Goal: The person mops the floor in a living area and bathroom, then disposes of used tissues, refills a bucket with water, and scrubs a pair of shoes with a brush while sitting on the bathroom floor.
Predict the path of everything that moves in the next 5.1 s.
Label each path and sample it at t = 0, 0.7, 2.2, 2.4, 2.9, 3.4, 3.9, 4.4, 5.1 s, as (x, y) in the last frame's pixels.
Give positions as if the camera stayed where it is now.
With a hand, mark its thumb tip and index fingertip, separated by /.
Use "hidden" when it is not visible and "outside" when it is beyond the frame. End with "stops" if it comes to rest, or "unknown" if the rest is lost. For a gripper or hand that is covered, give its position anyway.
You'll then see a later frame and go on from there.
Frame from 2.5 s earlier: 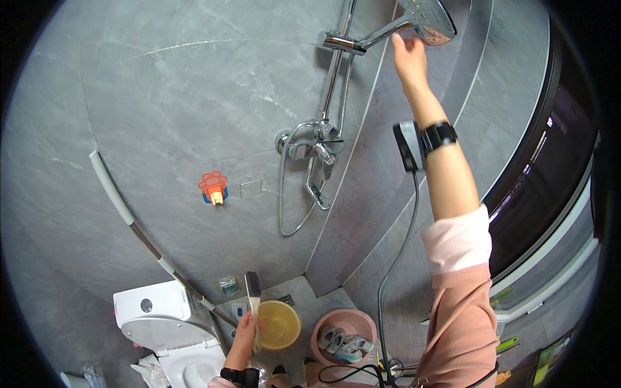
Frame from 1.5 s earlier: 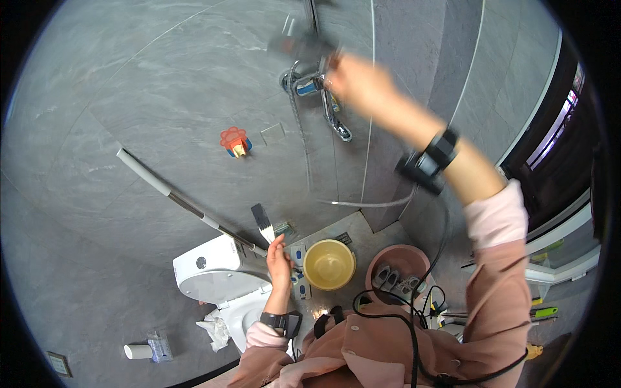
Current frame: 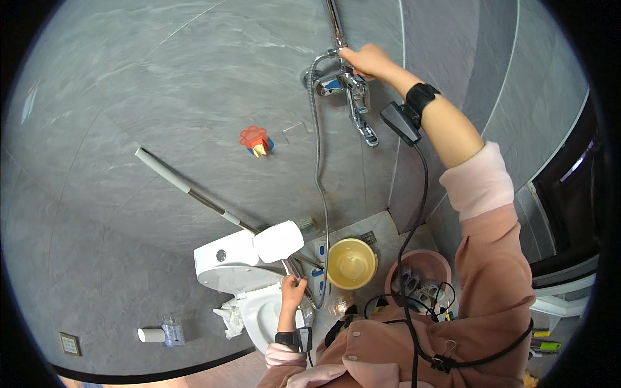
chrome handheld shower head: (278, 242) (320, 252) (353, 275) stops
scrub brush with pale green handle: (288, 268) (293, 265) (338, 265) (344, 264) (345, 264) (353, 275) (394, 310) (395, 292) (404, 306)
left hand: (304, 280)/(302, 281) (307, 286)/(302, 282) (333, 276)/(331, 275) (338, 272)/(337, 271) (339, 272)/(338, 271) (349, 285)/(352, 283) (388, 319)/(394, 314) (387, 301)/(393, 297) (398, 312)/(404, 307)
right hand: (342, 54)/(356, 64) (354, 89)/(362, 71) (375, 332)/(382, 322) (373, 340)/(380, 332) (369, 335)/(375, 330) (379, 337)/(384, 332) (404, 322)/(404, 320) (423, 315)/(426, 310) (425, 321)/(430, 317)

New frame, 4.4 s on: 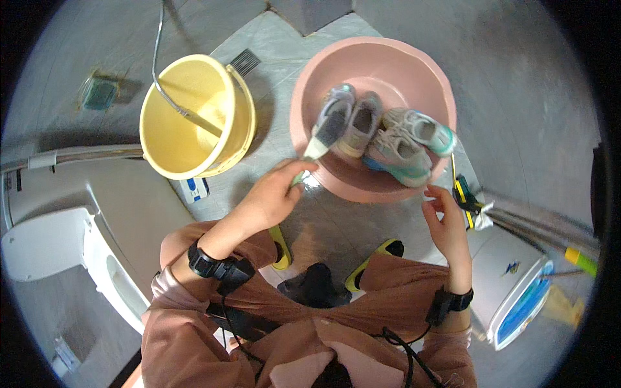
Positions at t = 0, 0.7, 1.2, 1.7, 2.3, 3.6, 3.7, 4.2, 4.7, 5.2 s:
scrub brush with pale green handle: (315, 150) (361, 191) (409, 208) (462, 220) (469, 224) (441, 195) (444, 201) (445, 220) (427, 243) (389, 223)
blue mini washer lid: (525, 304) (525, 304) (528, 304) (535, 324) (542, 311) (542, 311) (542, 311) (536, 312) (524, 301) (524, 301)
white pump bottle: hidden hidden hidden (526, 300) (526, 300) (531, 293) (535, 310) (501, 357) outside (405, 346)
left hand: (302, 186)/(316, 166) (349, 211)/(364, 193) (383, 224)/(400, 212) (431, 237)/(448, 227) (443, 239)/(458, 230) (417, 216)/(431, 204) (419, 221)/(433, 209) (411, 241)/(431, 227) (375, 267)/(407, 251) (361, 252)/(377, 236)
right hand: (424, 205)/(429, 188) (438, 229)/(447, 212) (522, 310)/(532, 315) (527, 362)/(530, 362) unknown

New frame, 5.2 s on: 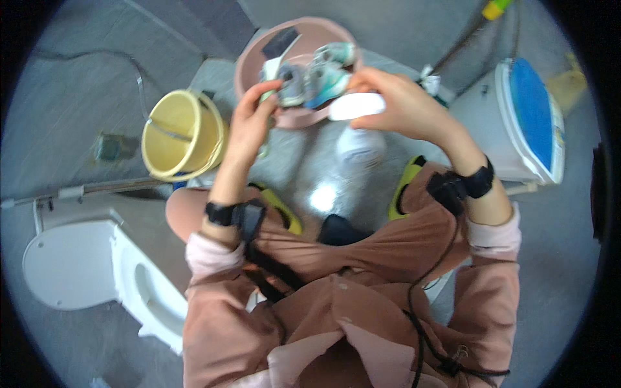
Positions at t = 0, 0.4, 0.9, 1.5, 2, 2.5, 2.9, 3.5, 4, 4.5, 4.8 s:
scrub brush with pale green handle: (271, 70) (258, 98) (244, 118) (224, 109) (209, 123) (315, 104) (345, 103) (338, 98) (329, 92) (377, 131) (365, 126)
white pump bottle: (360, 138) (361, 114) (374, 133) (390, 131) (401, 111) (410, 103) stops
grey sneaker: (268, 88) (268, 88) (268, 88) (268, 88) (268, 88) (268, 88) (268, 88) (265, 80) (253, 33) (309, 145) (310, 146)
grey sneaker: (291, 84) (291, 84) (291, 84) (291, 84) (291, 84) (291, 84) (291, 84) (289, 80) (288, 35) (332, 155) (331, 159)
left hand: (273, 100)/(279, 88) (262, 107)/(265, 98) (255, 139)/(259, 131) (239, 129)/(243, 118) (221, 138)/(224, 129) (320, 122)/(296, 103) (303, 101)/(298, 92) (292, 96)/(279, 94) (280, 82)/(264, 75) (318, 186)/(311, 175) (315, 189)/(309, 178)
right hand: (361, 123)/(355, 91) (375, 120)/(371, 99) (400, 135)/(386, 122) (408, 120)/(401, 114) (417, 102)/(411, 94) (319, 116)/(316, 124) (348, 114)/(347, 109) (334, 105)/(335, 97) (327, 100)/(325, 97) (375, 136)/(376, 131) (363, 131)/(368, 118)

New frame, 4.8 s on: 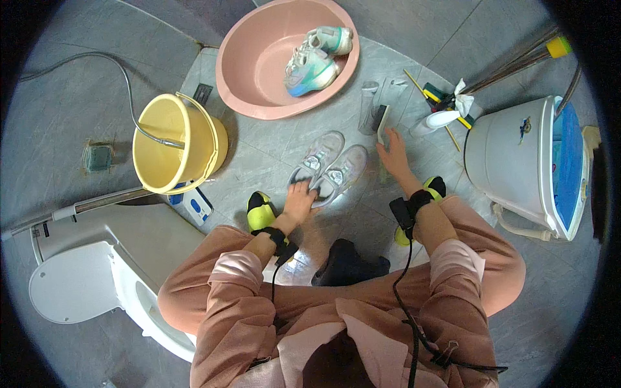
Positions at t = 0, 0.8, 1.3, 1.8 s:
left hand: (321, 206)/(315, 194) (330, 195)/(324, 185) stops
right hand: (378, 145)/(385, 129) (335, 180)/(343, 168) stops

